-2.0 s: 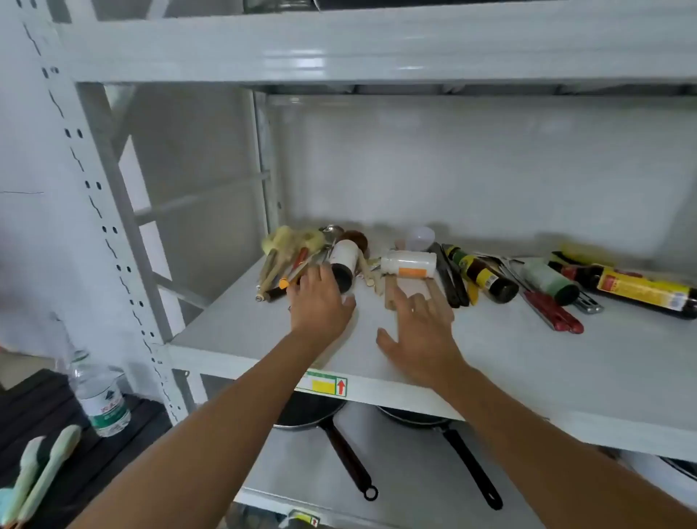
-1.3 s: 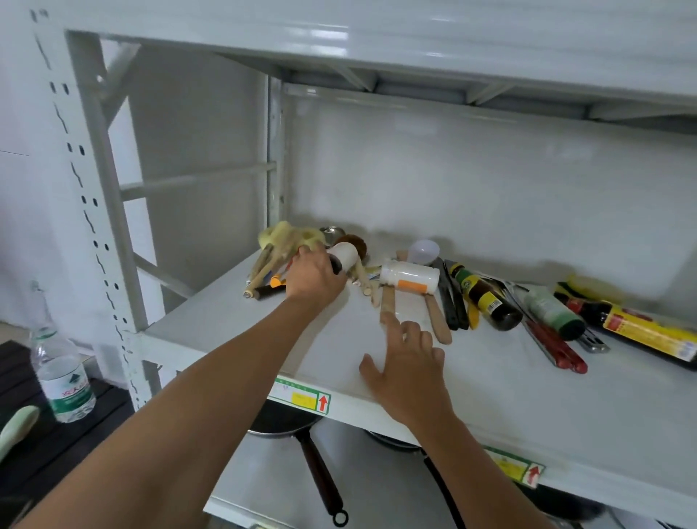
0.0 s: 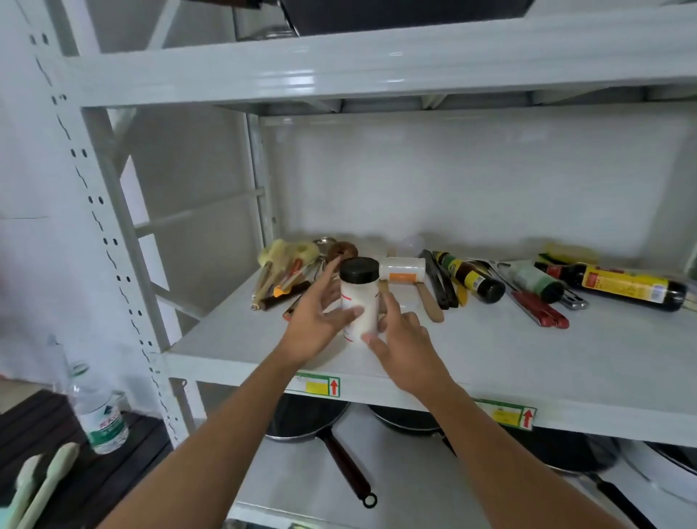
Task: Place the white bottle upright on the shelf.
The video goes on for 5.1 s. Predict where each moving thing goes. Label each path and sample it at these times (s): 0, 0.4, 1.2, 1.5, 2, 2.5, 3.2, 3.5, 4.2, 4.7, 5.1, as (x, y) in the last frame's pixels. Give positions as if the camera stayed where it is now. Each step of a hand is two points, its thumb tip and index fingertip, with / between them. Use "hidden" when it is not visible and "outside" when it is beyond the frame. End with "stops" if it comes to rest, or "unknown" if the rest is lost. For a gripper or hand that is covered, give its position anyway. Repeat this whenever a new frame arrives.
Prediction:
left hand: (362, 311)/(351, 262) (358, 320)/(354, 294) (364, 325)/(353, 298) (354, 320)/(355, 300) (359, 326)/(344, 305) (353, 325)/(346, 302) (347, 309)/(351, 300) (359, 330)/(354, 297) stops
right hand: (366, 329)/(382, 288) (359, 334)/(372, 312) (362, 322)/(378, 300) (359, 332)/(376, 302) (364, 325)/(370, 300) (358, 330)/(374, 289) (358, 333)/(368, 295) (350, 333)/(368, 300) (354, 337)/(368, 307) stops

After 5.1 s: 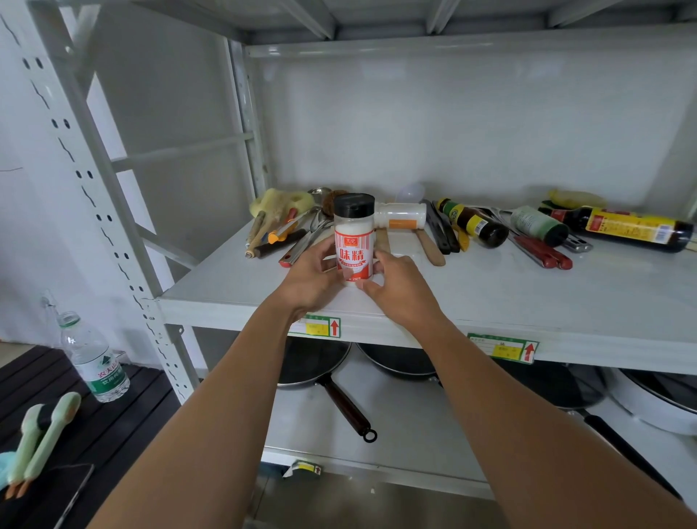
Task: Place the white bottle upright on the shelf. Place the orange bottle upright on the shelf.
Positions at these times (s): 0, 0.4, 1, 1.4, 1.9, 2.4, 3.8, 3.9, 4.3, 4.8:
small white bottle with orange label: (401, 216) (401, 216) (401, 216) (401, 216) (398, 214) (395, 218) (431, 243) (429, 243) (419, 244) (413, 245)
left hand: (357, 269)/(354, 237) (351, 268)/(348, 232) (367, 270)/(347, 237) (368, 275)/(342, 241) (378, 275)/(339, 235) (378, 269)/(341, 234) (357, 238)/(342, 242) (357, 237)/(342, 242) (358, 238)/(343, 242) (374, 279)/(343, 243)
right hand: (353, 279)/(368, 250) (352, 279)/(369, 250) (347, 283)/(374, 237) (406, 252)/(406, 216) (407, 231)/(399, 194) (403, 231)/(401, 204) (401, 272)/(434, 245) (403, 273)/(432, 245) (399, 279)/(421, 250) (400, 283)/(417, 248)

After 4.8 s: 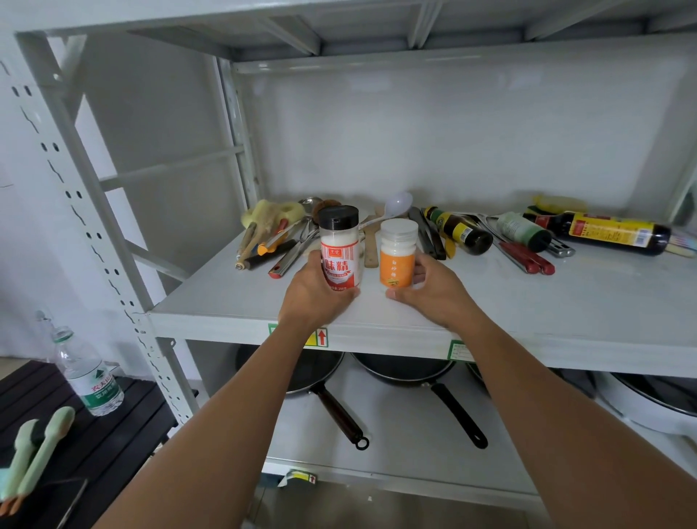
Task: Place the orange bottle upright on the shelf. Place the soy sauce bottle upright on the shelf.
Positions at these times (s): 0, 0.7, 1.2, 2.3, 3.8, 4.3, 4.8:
sauce bottle with yellow cap and green-yellow label: (458, 230) (458, 230) (458, 230) (443, 212) (455, 240) stops
right hand: (385, 292)/(402, 257) (386, 291)/(402, 259) (386, 298)/(398, 261) (449, 228)/(462, 211) (440, 271)/(453, 250) (434, 287)/(450, 263) (434, 297)/(448, 266)

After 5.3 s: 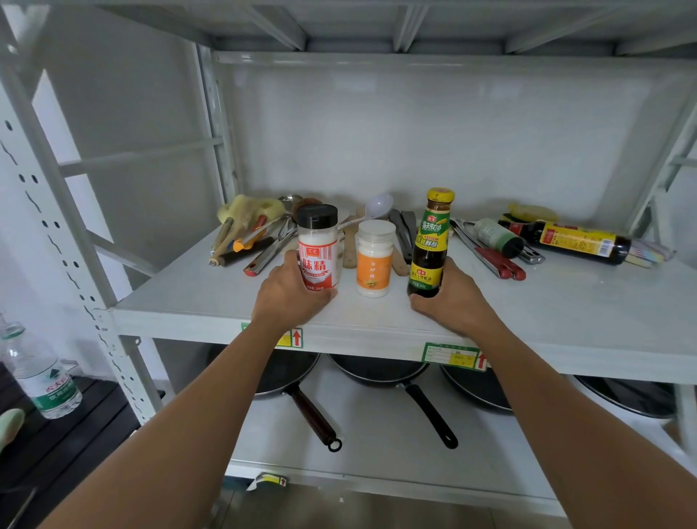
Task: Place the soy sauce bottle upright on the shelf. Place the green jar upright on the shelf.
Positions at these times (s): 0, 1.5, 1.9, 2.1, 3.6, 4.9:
pale green jar with dark lid: (499, 238) (499, 238) (499, 238) (499, 238) (496, 232) (510, 281)
left hand: (337, 289)/(304, 254) (337, 289)/(305, 254) (337, 289)/(305, 254) (337, 290)/(305, 255) (343, 293)/(307, 252) (472, 313)/(474, 323)
right hand: (410, 300)/(426, 266) (410, 298)/(430, 257) (411, 298)/(431, 258) (410, 298)/(430, 258) (500, 237)/(510, 234) (505, 264)/(511, 240)

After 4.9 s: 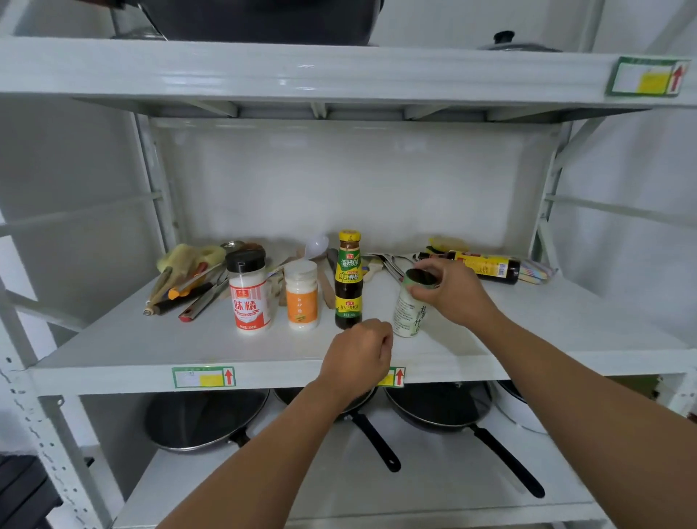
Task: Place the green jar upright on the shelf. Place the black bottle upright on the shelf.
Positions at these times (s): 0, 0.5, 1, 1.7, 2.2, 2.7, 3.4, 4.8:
pale green jar with dark lid: (413, 304) (399, 296) stops
tall black bottle with yellow and red label: (482, 265) (482, 265) (482, 265) (482, 265) (482, 265) (482, 265) (482, 265) (465, 262)
left hand: (384, 335)/(387, 344) (376, 334)/(388, 343) (382, 338)/(391, 335) (379, 333)/(388, 337) (380, 331)/(388, 334) (379, 332)/(386, 335) (397, 360)/(398, 340) (490, 323)/(455, 276)
right hand: (408, 290)/(413, 270) (391, 316)/(403, 289) (388, 326)/(405, 292) (389, 323)/(405, 293) (387, 323)/(403, 294) (386, 324)/(403, 294) (429, 338)/(432, 301) (465, 275)/(475, 257)

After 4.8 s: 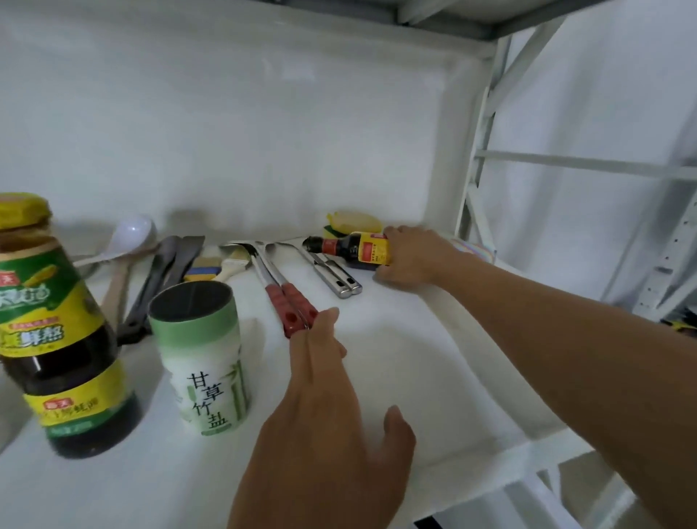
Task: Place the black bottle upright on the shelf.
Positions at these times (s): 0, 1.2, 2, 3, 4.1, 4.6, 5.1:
tall black bottle with yellow and red label: (376, 249) (343, 277) (346, 270) (339, 267) (324, 264) stops
left hand: (419, 414)/(344, 294) (343, 514)/(313, 381) (298, 501)/(305, 376) (327, 498)/(330, 409) (317, 477)/(321, 415) (280, 481)/(288, 365) (310, 484)/(300, 372)
right hand: (376, 271)/(389, 241) (315, 281)/(342, 258) (339, 411)/(330, 345) (308, 413)/(336, 329) (287, 412)/(337, 339) (303, 416)/(343, 336) (308, 415)/(348, 319)

